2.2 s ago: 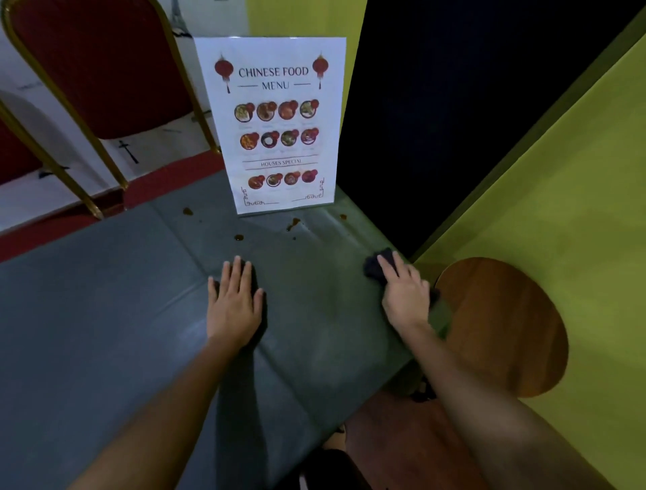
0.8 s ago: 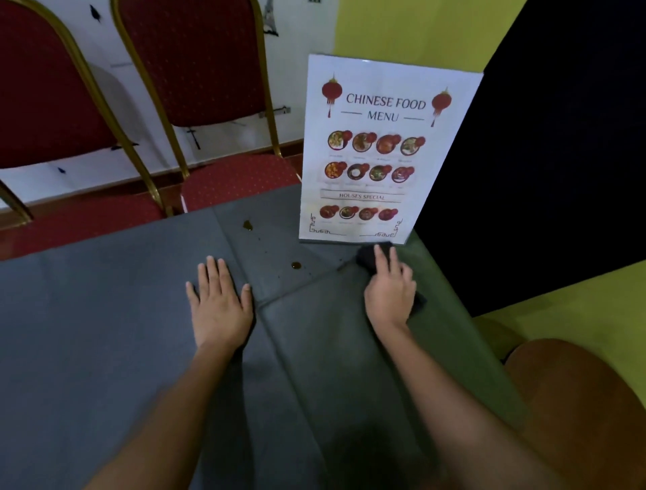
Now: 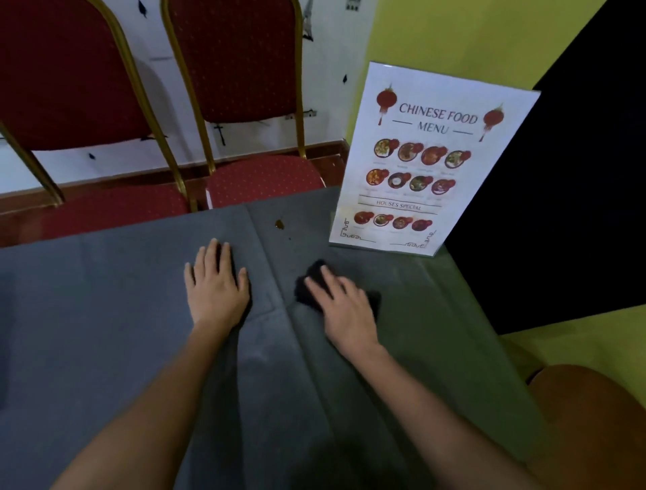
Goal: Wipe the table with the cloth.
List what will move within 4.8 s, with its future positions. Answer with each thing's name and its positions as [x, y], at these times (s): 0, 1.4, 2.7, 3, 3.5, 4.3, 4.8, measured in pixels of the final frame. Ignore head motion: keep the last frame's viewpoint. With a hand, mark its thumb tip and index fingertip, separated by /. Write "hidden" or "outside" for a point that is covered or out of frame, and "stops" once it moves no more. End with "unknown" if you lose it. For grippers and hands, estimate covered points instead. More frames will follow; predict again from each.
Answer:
dark wiping cloth: [329, 291] [290, 258] [281, 245] [304, 269] [253, 215] [288, 295] [322, 341]
left hand: [244, 269]/[225, 245] [229, 268]/[207, 239] [227, 268]/[207, 242] [225, 269]/[207, 242] [221, 269]/[204, 240] [211, 355]/[201, 316] [226, 430]/[204, 385]
right hand: [331, 317]/[313, 281] [284, 276]/[272, 245] [277, 260]/[268, 224] [301, 289]/[292, 253] [252, 224]/[239, 193] [284, 311]/[263, 283] [322, 359]/[298, 331]

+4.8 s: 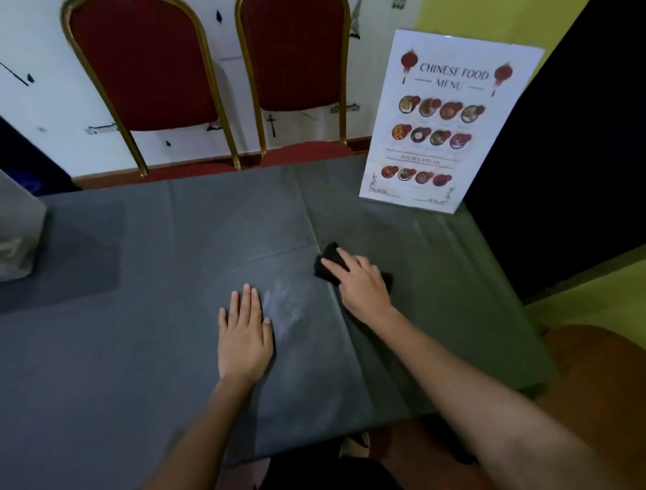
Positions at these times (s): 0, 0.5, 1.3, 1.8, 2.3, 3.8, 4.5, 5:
dark wiping cloth: [346, 270] [423, 298] [508, 348] [312, 404] [281, 303] [367, 379] [445, 411] [391, 372]
left hand: [266, 316]/[251, 290] [297, 353]/[279, 323] [286, 365]/[260, 337] [236, 381]/[222, 352] [225, 379]/[216, 350] [227, 398]/[212, 361] [236, 392]/[224, 360] [392, 358]/[385, 351]
right hand: [345, 284]/[327, 261] [419, 318]/[401, 292] [501, 365]/[488, 332] [319, 420]/[289, 404] [284, 314]/[259, 304] [360, 404]/[347, 370] [450, 458]/[428, 406] [397, 395]/[406, 322]

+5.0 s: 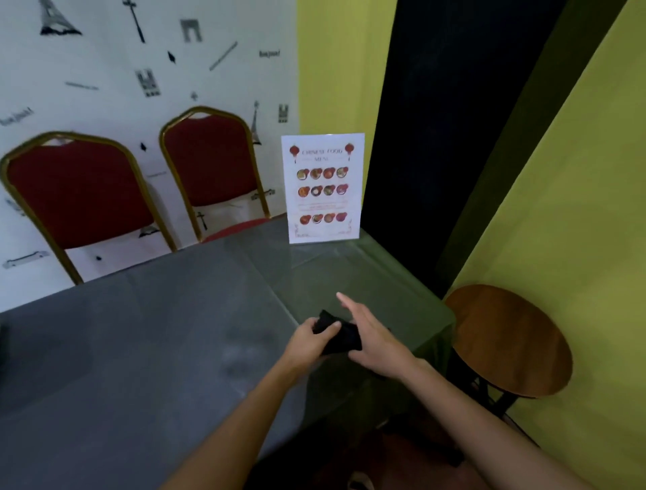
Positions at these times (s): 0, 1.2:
dark wiping cloth: [340, 334] [503, 324]
left hand: [338, 325]/[334, 328] [487, 322]/[482, 306]
right hand: [349, 351]/[336, 291] [528, 324]/[543, 315]

